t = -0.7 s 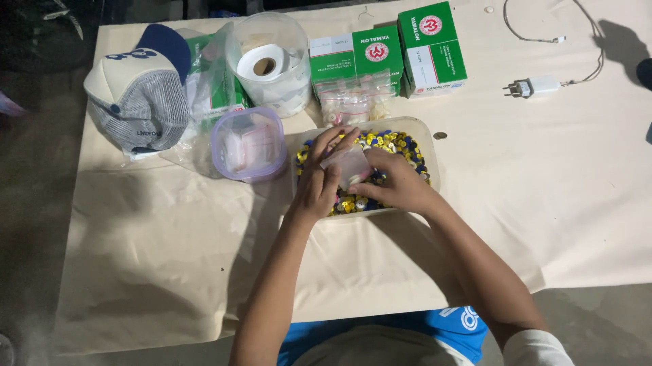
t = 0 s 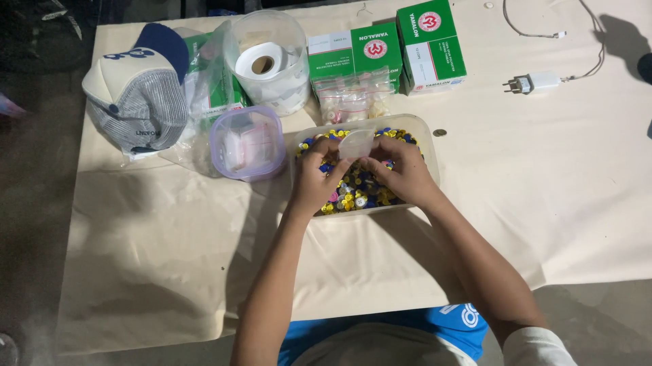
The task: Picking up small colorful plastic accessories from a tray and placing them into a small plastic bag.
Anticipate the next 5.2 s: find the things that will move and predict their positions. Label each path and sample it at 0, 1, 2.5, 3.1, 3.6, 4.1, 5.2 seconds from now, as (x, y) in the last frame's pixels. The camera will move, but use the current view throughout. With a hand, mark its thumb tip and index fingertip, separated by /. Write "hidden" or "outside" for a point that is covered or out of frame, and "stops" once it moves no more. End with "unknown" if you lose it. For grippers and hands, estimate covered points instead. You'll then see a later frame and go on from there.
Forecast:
small clear plastic zip bag: (356, 145) (319, 126) (305, 141) (304, 130) (314, 138) (321, 145) (344, 155)
left hand: (352, 156)/(343, 154) (331, 145)/(326, 138) (321, 136)/(318, 134) (310, 136)/(298, 116) (311, 137)/(314, 120) (327, 142)/(328, 136) (353, 157)/(350, 135)
right hand: (362, 159)/(362, 154) (351, 180)/(350, 147) (363, 163)/(348, 149) (370, 155)/(350, 149) (368, 154)/(360, 148) (373, 144)/(369, 144) (387, 144)/(378, 134)

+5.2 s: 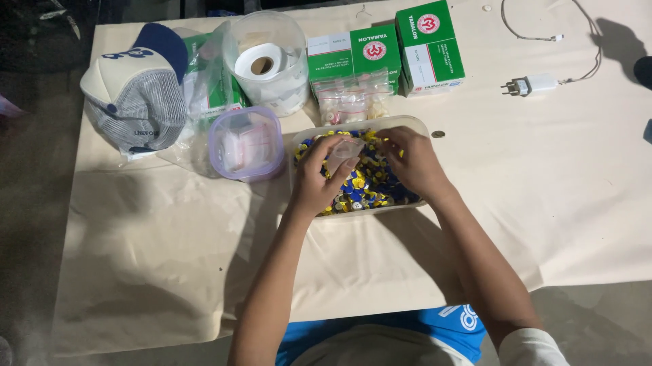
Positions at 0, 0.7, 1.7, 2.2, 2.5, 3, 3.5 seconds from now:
small clear plastic zip bag: (343, 155) (340, 152) (339, 153) (329, 148) (317, 142) (329, 152) (348, 157)
left hand: (352, 157)/(349, 135) (348, 155)/(343, 136) (347, 156)/(342, 137) (340, 150)/(333, 129) (325, 148)/(314, 131) (332, 147)/(329, 135) (355, 163)/(347, 141)
right hand: (386, 143)/(377, 134) (368, 156)/(365, 144) (372, 160)/(369, 152) (373, 153)/(369, 143) (374, 154)/(371, 147) (377, 146)/(376, 140) (370, 147)/(371, 147)

